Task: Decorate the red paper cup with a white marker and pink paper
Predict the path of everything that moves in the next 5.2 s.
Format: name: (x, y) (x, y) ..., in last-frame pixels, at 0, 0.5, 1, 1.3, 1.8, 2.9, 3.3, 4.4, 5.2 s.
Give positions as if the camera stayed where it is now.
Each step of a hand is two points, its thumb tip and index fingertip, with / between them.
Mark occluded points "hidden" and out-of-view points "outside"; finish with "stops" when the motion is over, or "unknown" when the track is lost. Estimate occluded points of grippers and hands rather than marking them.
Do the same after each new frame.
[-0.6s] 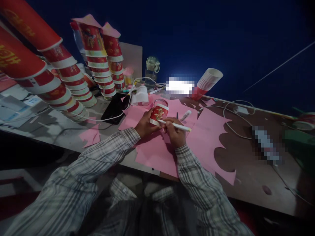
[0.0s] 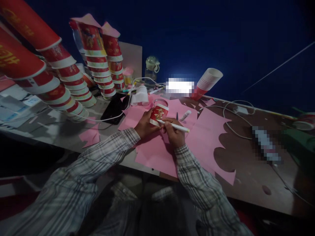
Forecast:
white marker: (175, 126) (177, 125) (179, 125) (179, 125) (179, 124) (181, 124) (181, 124) (177, 125) (184, 122)
right hand: (165, 122)/(161, 122) (170, 119)/(166, 119) (171, 118)/(168, 117) (171, 118)/(168, 118) (171, 118)/(168, 119) (174, 117)/(171, 118) (172, 118)/(169, 120) (169, 118)/(166, 121) (182, 117)/(177, 113)

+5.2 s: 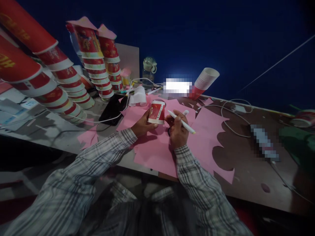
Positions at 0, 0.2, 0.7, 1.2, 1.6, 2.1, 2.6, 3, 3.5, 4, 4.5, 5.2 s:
left hand: (159, 125)/(158, 108) (160, 125)/(157, 107) (159, 123)/(159, 108) (158, 122)/(158, 110) (159, 124)/(159, 107) (160, 125)/(157, 107) (159, 124)/(158, 107) (160, 124)/(158, 107) (159, 123)/(159, 109) (158, 122)/(158, 108) (157, 121)/(157, 108) (154, 118)/(157, 109)
right hand: (179, 117)/(175, 113) (176, 119)/(172, 114) (174, 120)/(170, 120) (177, 118)/(173, 119) (172, 121)/(169, 123) (167, 123)/(166, 125) (174, 119)/(171, 121) stops

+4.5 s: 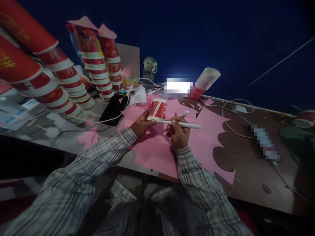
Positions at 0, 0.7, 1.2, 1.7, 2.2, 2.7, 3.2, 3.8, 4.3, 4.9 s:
left hand: (157, 120)/(157, 107) (154, 117)/(157, 109) (156, 119)/(157, 109) (156, 119)/(156, 107) (154, 117)/(156, 106) (154, 116)/(156, 107) (155, 117)/(156, 106) (154, 116)/(156, 106) (154, 116)/(156, 107) (153, 114)/(155, 111)

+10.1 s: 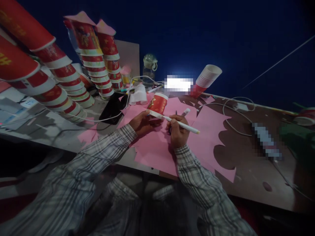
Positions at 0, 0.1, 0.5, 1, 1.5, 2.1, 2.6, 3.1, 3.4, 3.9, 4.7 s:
white marker: (182, 125) (180, 126) (177, 125) (178, 125) (180, 126) (177, 126) (170, 129) (177, 126) stops
right hand: (173, 118)/(170, 118) (171, 119)/(168, 119) (169, 120)/(166, 119) (170, 120)/(167, 119) (171, 119)/(168, 119) (170, 119)/(172, 110) (164, 122)/(165, 112) (168, 121)/(167, 119) (168, 121)/(166, 120) (170, 120)/(168, 120) (168, 122)/(169, 112)

